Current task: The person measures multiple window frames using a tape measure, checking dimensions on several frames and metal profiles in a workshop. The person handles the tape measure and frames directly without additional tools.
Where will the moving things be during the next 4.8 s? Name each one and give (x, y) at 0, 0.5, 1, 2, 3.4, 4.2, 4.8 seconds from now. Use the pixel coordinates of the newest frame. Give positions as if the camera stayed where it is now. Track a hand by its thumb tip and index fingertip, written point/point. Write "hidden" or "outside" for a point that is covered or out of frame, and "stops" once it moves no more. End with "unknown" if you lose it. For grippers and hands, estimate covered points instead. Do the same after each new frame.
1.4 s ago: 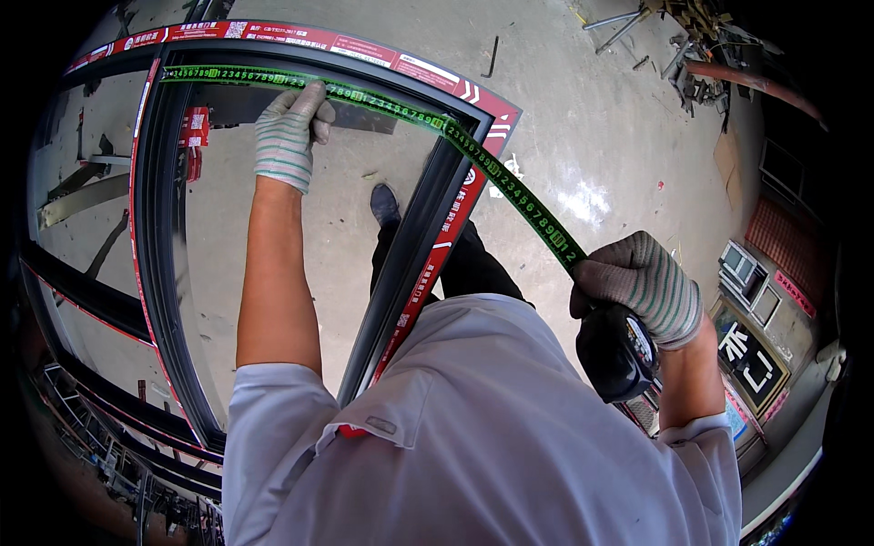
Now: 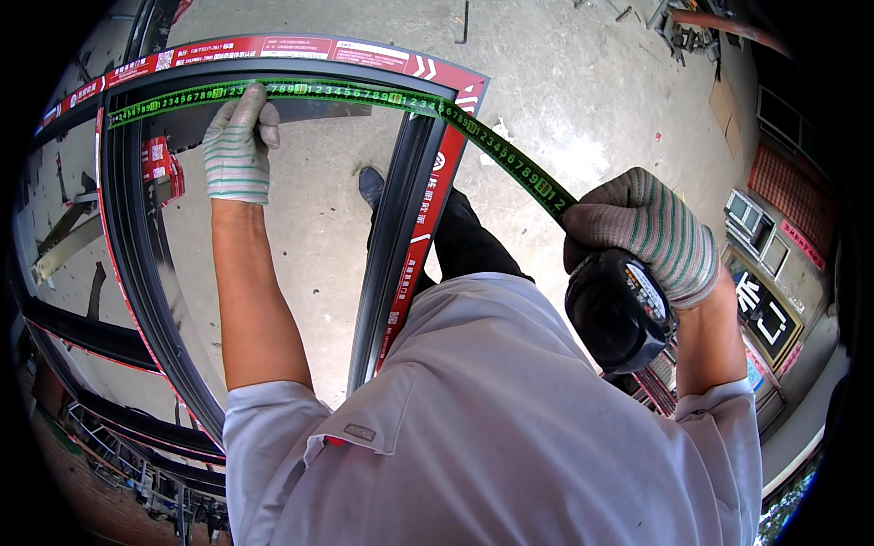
green tape measure with black case: (410, 102) (416, 106) (418, 107) (405, 117) (746, 186) (781, 159) (795, 174)
left hand: (260, 86)/(264, 104) (260, 87)/(266, 103) (260, 87)/(265, 101) (252, 92)/(256, 111) (773, 130)/(767, 136) (798, 135)/(795, 135) (809, 155)/(806, 154)
right hand: (573, 216)/(573, 252) (576, 226)/(578, 261) (575, 231)/(576, 267) (586, 266)/(581, 294) (696, 269)/(685, 256) (741, 228)/(735, 213) (759, 235)/(753, 219)

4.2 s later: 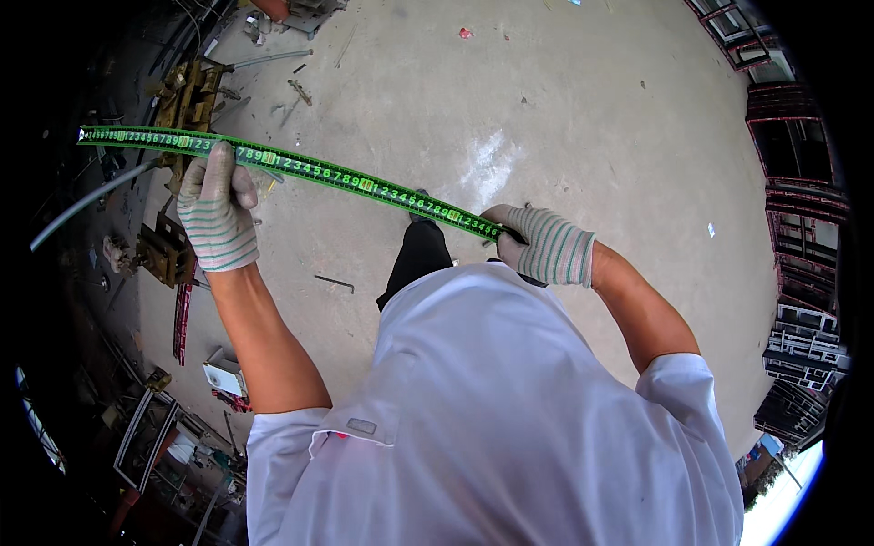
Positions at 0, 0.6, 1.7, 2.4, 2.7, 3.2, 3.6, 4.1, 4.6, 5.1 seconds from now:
green tape measure with black case: (314, 169) outside hidden hidden hidden hidden hidden hidden hidden hidden
left hand: (218, 148)/(228, 162) outside unknown
right hand: (511, 242)/(487, 233) (553, 122)/(525, 102) outside unknown

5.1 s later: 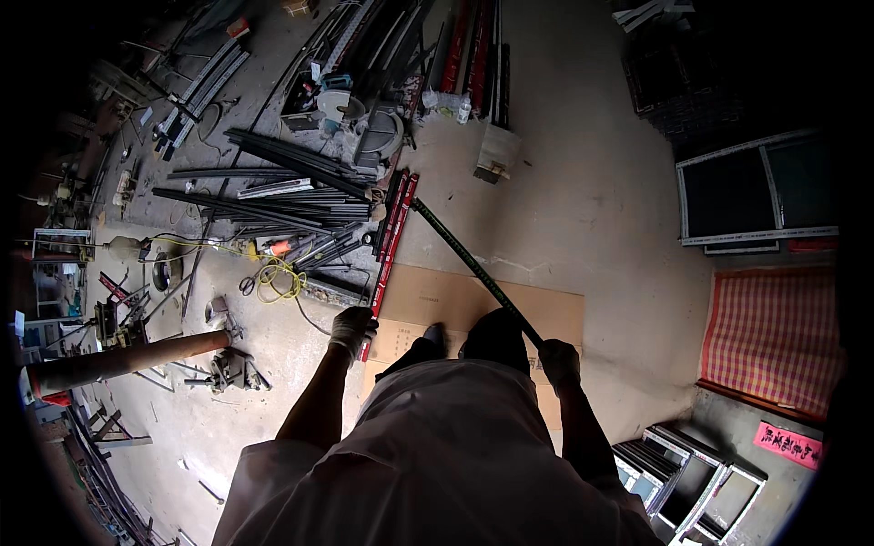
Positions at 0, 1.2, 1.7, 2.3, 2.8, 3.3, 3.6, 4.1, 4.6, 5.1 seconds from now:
green tape measure with black case: (481, 273) (431, 99) (407, 98) (413, 127) (400, 152) (384, 156) (393, 150) (395, 154) (394, 152) (393, 144)
left hand: (369, 313)/(372, 318) (410, 153)/(411, 161) (436, 127)/(436, 133) (459, 118)/(463, 121) (402, 204)/(397, 209) (394, 222)/(385, 223) (395, 221)/(387, 222) (398, 218)/(393, 218) stops
right hand: (544, 346)/(541, 351) (509, 91)/(513, 100) (458, 59)/(463, 62) (439, 78)/(442, 79) (420, 99)/(421, 99) (400, 101)/(399, 101) (406, 98)/(405, 98) stops

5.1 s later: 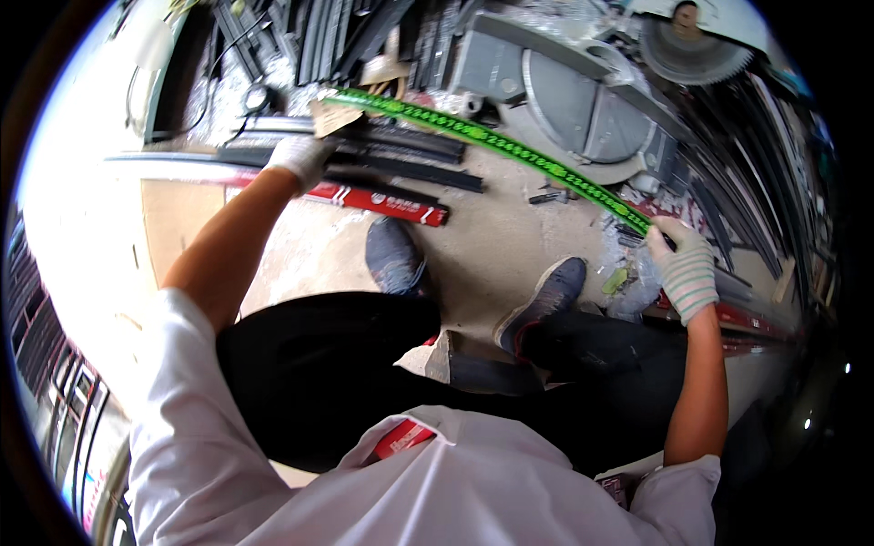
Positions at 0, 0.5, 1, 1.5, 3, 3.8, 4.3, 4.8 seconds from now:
green tape measure with black case: (508, 146) (529, 95) (578, 61) (748, 82) hidden hidden (669, 75) (581, 99)
short black metal profile with red film: (362, 161) (421, 164) (472, 186) hidden outside (552, 75) (544, 97) (547, 90)
left hand: (318, 160)/(326, 153) (339, 166)/(346, 152) (338, 156)/(352, 129) outside (547, 30)/(547, 12) (403, 87)/(400, 75) (442, 95)/(440, 85) (494, 95)/(503, 86)
right hand: (654, 230)/(657, 220) (672, 227)/(668, 218) (698, 231)/(691, 210) (750, 236)/(743, 213) (764, 251)/(760, 234) (788, 280)/(776, 256) (730, 237)/(714, 221) (701, 255)/(694, 249)

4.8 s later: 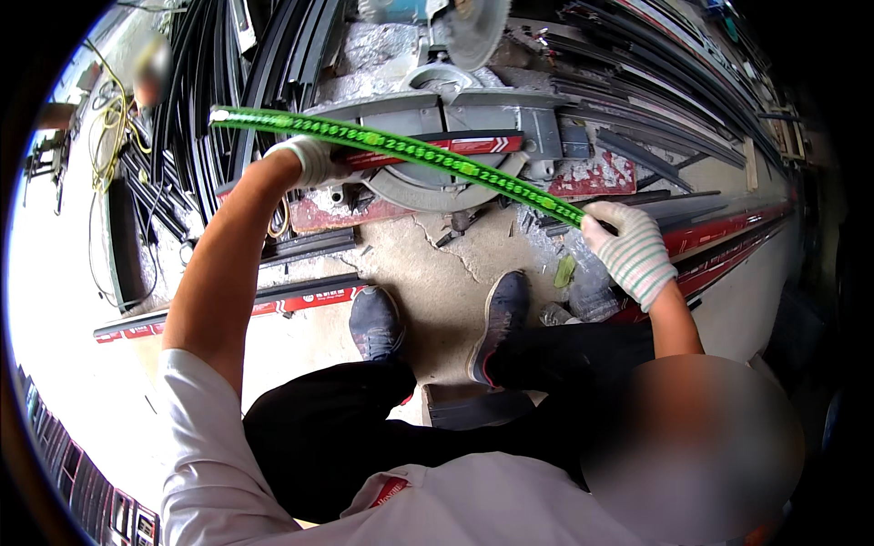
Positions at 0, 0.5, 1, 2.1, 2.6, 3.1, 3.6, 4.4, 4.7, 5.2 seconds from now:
green tape measure with black case: (407, 147) (385, 126) (335, 109) (346, 106) (345, 79) (276, 154) (263, 167) (278, 173) (309, 164) (358, 147)
short black metal profile with red film: (382, 153) (370, 160) (362, 160) (357, 145) (387, 26) (331, 26) (352, 14) (417, 78) (381, 150) (363, 165)
left hand: (350, 178)/(357, 162) (347, 176)/(361, 154) (343, 172)/(347, 156) (310, 164)/(309, 148) (359, 93)/(341, 64) (336, 109)/(321, 99) (339, 113)/(320, 98) (325, 142)/(313, 109) (317, 168)/(311, 158) (315, 171)/(315, 165)
right hand: (588, 220)/(584, 215) (534, 185)/(535, 180) (459, 147)/(460, 146) (483, 196)/(484, 190) (441, 234)/(437, 236) (417, 251)/(413, 244) (414, 251)/(413, 244) (437, 251)/(435, 246) (477, 228)/(474, 224) (505, 176)/(505, 173)

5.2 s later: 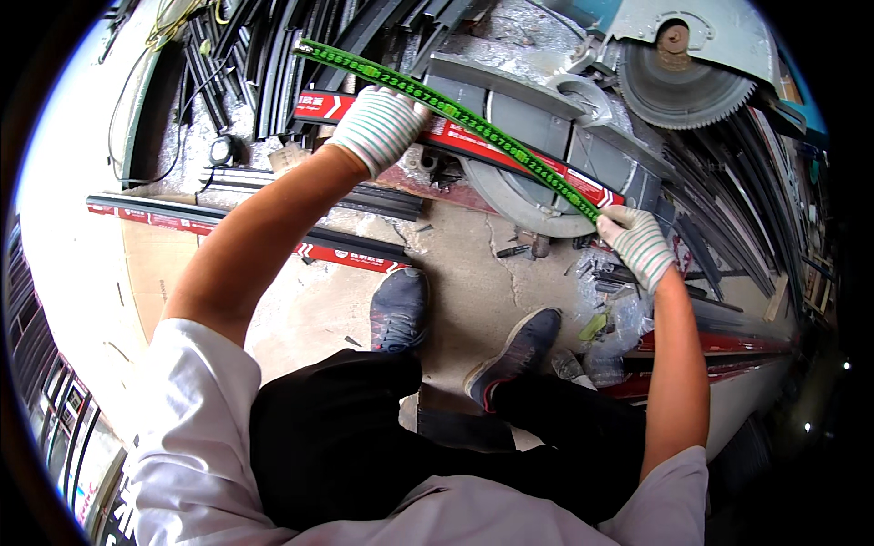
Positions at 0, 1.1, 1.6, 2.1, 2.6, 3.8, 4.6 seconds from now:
green tape measure with black case: (464, 117) (460, 119) (463, 130) (460, 138) (466, 143) (498, 155) (495, 157)
short black metal profile with red film: (467, 141) (452, 138) (445, 141) (451, 142) (467, 137) (492, 143) (488, 143)
left hand: (412, 122)/(413, 114) (402, 135)/(409, 97) (417, 150)/(437, 102) (382, 132)/(398, 101) (381, 133)/(395, 102) (370, 130)/(392, 99) (372, 130)/(392, 98)
right hand: (598, 222)/(595, 217) (597, 205)/(595, 201) (605, 196)/(603, 195) (604, 194)/(602, 191) (597, 195)/(597, 192) (597, 196)/(603, 190) (595, 193)/(606, 189)

